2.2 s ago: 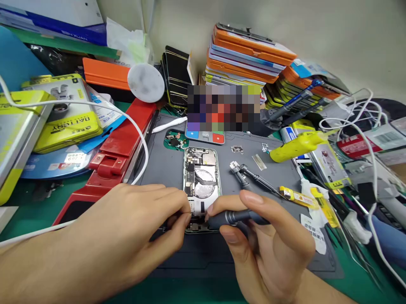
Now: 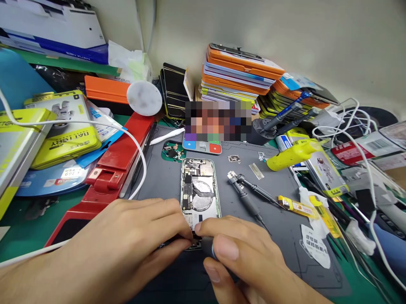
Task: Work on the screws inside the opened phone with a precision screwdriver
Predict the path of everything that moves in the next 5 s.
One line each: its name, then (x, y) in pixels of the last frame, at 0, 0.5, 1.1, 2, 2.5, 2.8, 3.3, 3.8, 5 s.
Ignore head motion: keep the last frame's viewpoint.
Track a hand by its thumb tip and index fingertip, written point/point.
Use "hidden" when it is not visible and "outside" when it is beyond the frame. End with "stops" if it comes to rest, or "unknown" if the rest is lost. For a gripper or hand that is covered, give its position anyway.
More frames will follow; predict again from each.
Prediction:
left hand: (182, 232)/(178, 253) (180, 232)/(191, 247) (183, 228)/(183, 249) (185, 233)/(189, 246) (184, 233)/(186, 248) (183, 232)/(187, 247) (182, 233)/(184, 250) (183, 235)/(184, 247) (181, 235)/(182, 253)
right hand: (213, 251)/(195, 246) (212, 254)/(196, 246) (218, 247)/(195, 241) outside/(199, 244) (226, 299)/(198, 240) (228, 290)/(197, 246) (226, 280)/(198, 245) (222, 277)/(199, 257) (215, 263)/(201, 251)

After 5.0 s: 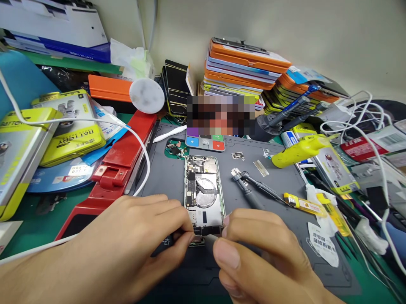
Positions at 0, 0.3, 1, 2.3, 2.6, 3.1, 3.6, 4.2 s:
gray precision screwdriver: (211, 243) (211, 242) (211, 243) (211, 244) (211, 244) (211, 246) (213, 245) (220, 243)
left hand: (186, 231)/(187, 249) (186, 233)/(187, 249) (185, 229)/(185, 248) (188, 231)/(186, 248) (187, 231)/(185, 248) (188, 232)/(186, 248) (187, 233)/(187, 245) (181, 222)/(174, 243)
right hand: (220, 259)/(206, 247) (219, 261)/(210, 249) (221, 257)/(209, 251) (215, 261)/(209, 253) (223, 251)/(208, 254) (218, 268)/(202, 261) (219, 259)/(207, 249) (234, 245)/(208, 234)

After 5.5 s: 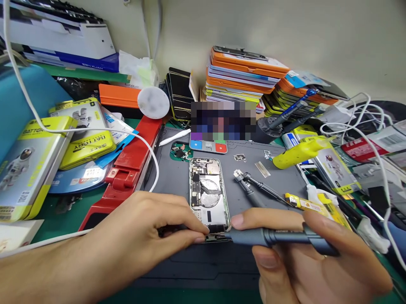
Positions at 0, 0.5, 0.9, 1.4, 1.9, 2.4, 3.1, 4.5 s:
gray precision screwdriver: (270, 237) (269, 230) (268, 225) (267, 218) (265, 215) (263, 212) (258, 205) (249, 202)
left hand: (201, 232)/(208, 242) (200, 233)/(208, 243) (196, 237)/(205, 247) (203, 240)/(197, 258) (205, 237)/(207, 246) (206, 236)/(206, 244) (204, 231)/(208, 244) (212, 230)/(211, 240)

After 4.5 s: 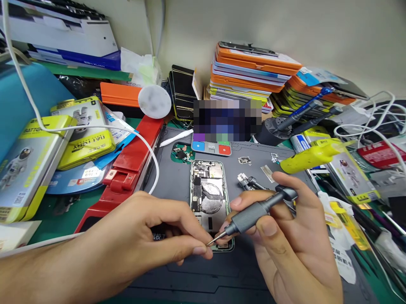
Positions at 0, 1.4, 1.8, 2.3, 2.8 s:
gray precision screwdriver: (255, 214) (246, 213) (257, 221) (247, 245) (228, 257)
left hand: (212, 242)/(211, 252) (213, 244)/(215, 257) (208, 208)/(201, 239) (196, 196)/(162, 249) (204, 215)/(173, 242)
right hand: (262, 207)/(275, 176) (258, 198)/(259, 167) (266, 216)/(291, 171) (232, 246)/(275, 222) (217, 274)/(221, 246)

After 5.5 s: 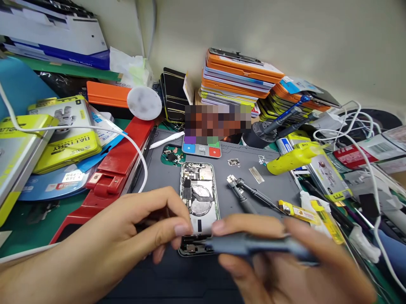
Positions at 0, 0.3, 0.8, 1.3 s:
gray precision screwdriver: (254, 246) (251, 223) (243, 221) (242, 223)
left hand: (198, 225)/(188, 242) (197, 250)/(201, 263) (200, 249)/(204, 260) (197, 257)/(205, 262)
right hand: (224, 241)/(267, 200) (246, 229)/(283, 168) (240, 227)/(272, 174) (241, 227)/(270, 180)

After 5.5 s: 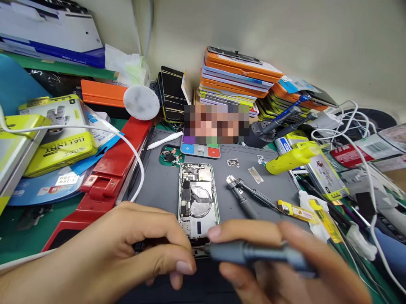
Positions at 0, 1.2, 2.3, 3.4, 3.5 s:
gray precision screwdriver: (251, 253) (248, 232) (239, 226) (239, 221) (239, 220)
left hand: (195, 256)/(186, 287) (192, 252)/(207, 266) (195, 255)/(207, 270) (192, 249)/(206, 259) (192, 251)/(209, 255)
right hand: (225, 257)/(275, 217) (245, 236)/(286, 193) (244, 230)/(268, 181) (243, 223)/(269, 179) (244, 223)/(267, 179)

